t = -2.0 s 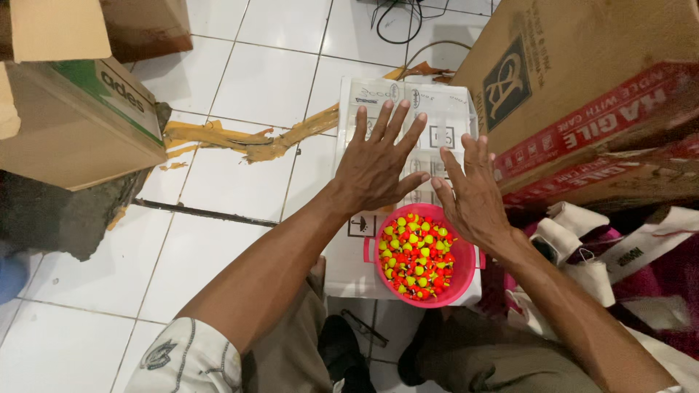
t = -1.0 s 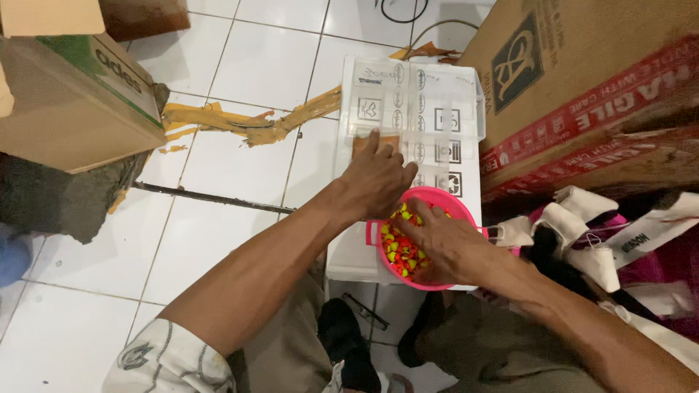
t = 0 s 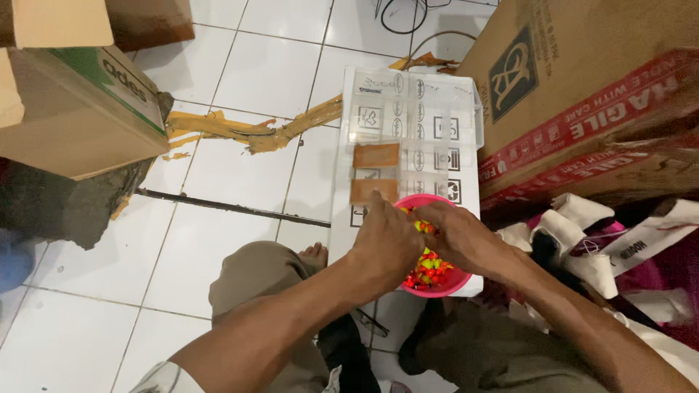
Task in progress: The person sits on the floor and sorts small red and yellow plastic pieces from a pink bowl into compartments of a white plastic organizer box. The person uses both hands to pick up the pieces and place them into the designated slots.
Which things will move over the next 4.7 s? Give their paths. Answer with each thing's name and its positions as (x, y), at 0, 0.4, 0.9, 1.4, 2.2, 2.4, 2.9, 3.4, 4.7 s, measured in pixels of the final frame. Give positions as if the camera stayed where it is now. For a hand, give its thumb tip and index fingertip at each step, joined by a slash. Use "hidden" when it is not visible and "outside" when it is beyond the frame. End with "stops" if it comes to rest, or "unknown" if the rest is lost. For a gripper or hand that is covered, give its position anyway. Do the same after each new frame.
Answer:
yellow plastic float with red tip: hidden hidden hidden hidden hidden hidden hidden (428, 147) (402, 132)
left hand: (400, 247)/(395, 238) (406, 239)/(407, 238) (415, 247)/(419, 225) (409, 246)/(412, 235) (414, 229)/(422, 229) (404, 218)/(422, 224) (383, 215)/(392, 204) (395, 218)/(396, 213) (400, 220)/(400, 224)
right hand: (422, 241)/(408, 221) (437, 232)/(426, 215) (428, 267)/(419, 236) (439, 246)/(425, 232) (439, 243)/(432, 234) (438, 243)/(427, 231) (436, 244)/(425, 232) (432, 155)/(433, 148) (422, 244)/(420, 235)

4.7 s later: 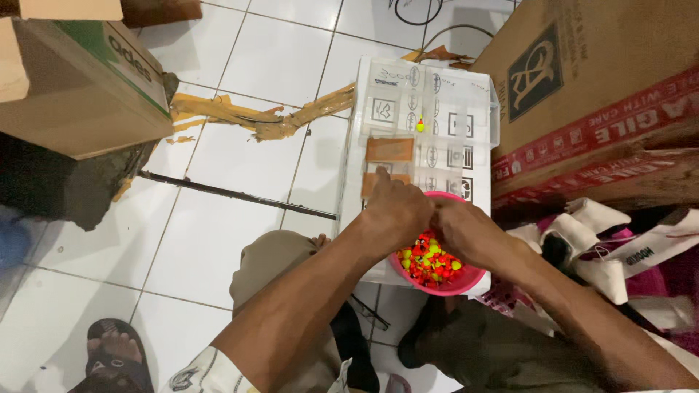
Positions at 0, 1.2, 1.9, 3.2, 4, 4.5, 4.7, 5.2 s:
left hand: (413, 215)/(412, 219) (434, 229)/(416, 219) (420, 221)/(413, 222) (418, 209)/(418, 217) (416, 214)/(415, 219) stops
right hand: (434, 241)/(432, 231) (449, 246)/(443, 245) (455, 221)/(442, 221) (388, 108)/(384, 102) (435, 238)/(432, 227) (444, 235)/(444, 237) (429, 240)/(437, 238) (439, 241)/(445, 238)

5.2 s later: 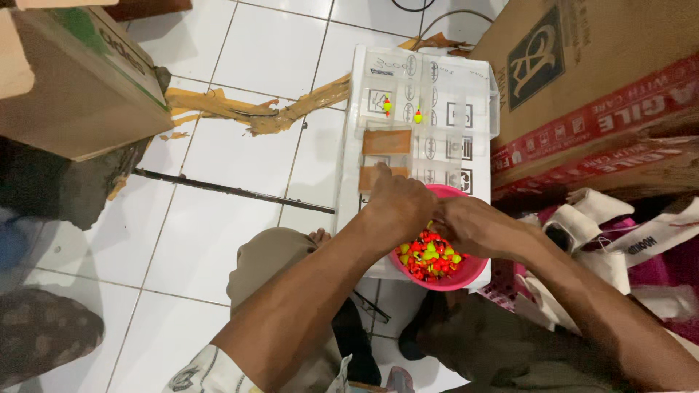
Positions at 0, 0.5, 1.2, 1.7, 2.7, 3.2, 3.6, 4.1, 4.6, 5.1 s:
yellow plastic float with red tip: hidden hidden (441, 120) (416, 112) (403, 112) stops
yellow plastic float with red tip: hidden hidden hidden hidden hidden hidden hidden hidden (440, 198) (443, 155)
left hand: (418, 212)/(418, 215) (427, 199)/(433, 193) (411, 198)/(410, 196) (409, 198)/(408, 198) (414, 199)/(412, 197) (410, 202)/(407, 200) (426, 216)/(407, 199) (422, 207)/(410, 201) (433, 203)/(429, 193) (406, 195)/(404, 197)
right hand: (438, 235)/(444, 232) (432, 213)/(425, 213) (444, 124)/(443, 119) (418, 109)/(415, 107) (434, 250)/(440, 244) (432, 245)/(430, 228) (436, 239)/(427, 227) (429, 243)/(421, 233) (438, 207)/(430, 193) (449, 163)/(449, 156)

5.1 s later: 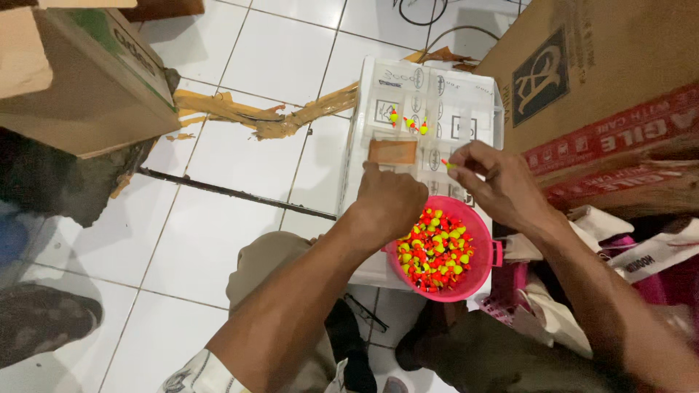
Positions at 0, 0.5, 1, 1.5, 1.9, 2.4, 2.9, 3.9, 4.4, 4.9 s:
yellow plastic float with red tip: (449, 166) (392, 111) (384, 117) stops
small red plastic float: hidden hidden hidden hidden hidden (454, 200) (450, 179) (441, 183) stops
left hand: (410, 203)/(408, 205) (400, 200)/(398, 206) (399, 195)/(401, 202) (411, 201)/(407, 207) (413, 200)/(408, 206) (410, 198)/(408, 206) (396, 193)/(399, 197) (409, 196)/(406, 203) (412, 203)/(408, 206) (421, 213)/(410, 206)
right hand: (454, 174)/(454, 167) (395, 114)/(397, 109) (423, 142)/(421, 144) (455, 236)/(444, 227) (441, 236)/(438, 228) (458, 205)/(451, 202) (456, 185)/(450, 181) (442, 234)/(432, 229) (432, 233)/(430, 229) (414, 241)/(416, 235)

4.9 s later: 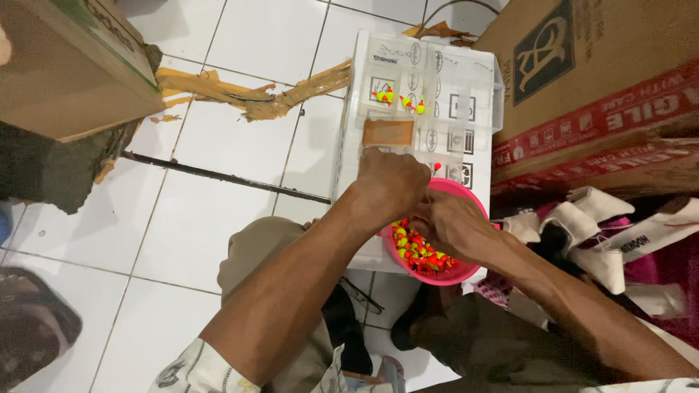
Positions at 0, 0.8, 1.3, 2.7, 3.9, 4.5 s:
small red plastic float: hidden hidden (450, 147) (441, 166) stops
small red plastic float: hidden hidden hidden hidden (458, 138) (428, 131)
left hand: (418, 197)/(407, 190) (411, 192)/(406, 193) (404, 191)/(402, 193) (405, 190)/(406, 194) (407, 193)/(407, 197) (404, 197)/(405, 198)
right hand: (411, 226)/(412, 220) (428, 218)/(426, 208) (455, 154)/(454, 151) (445, 213)/(450, 220) (461, 144)/(459, 135) (465, 146)/(460, 143)

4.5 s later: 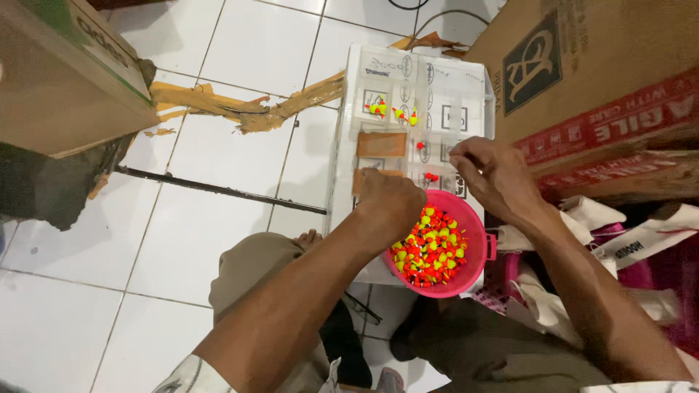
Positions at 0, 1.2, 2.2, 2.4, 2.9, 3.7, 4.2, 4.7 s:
small red plastic float: hidden hidden hidden hidden (455, 156) (425, 148) stops
right hand: (458, 158)/(454, 155) (451, 237)/(436, 237) (424, 232)/(426, 222) (428, 231)/(431, 225) (458, 163)/(454, 159) (493, 141)/(486, 132) (453, 256)/(443, 253) (457, 245)/(448, 238)

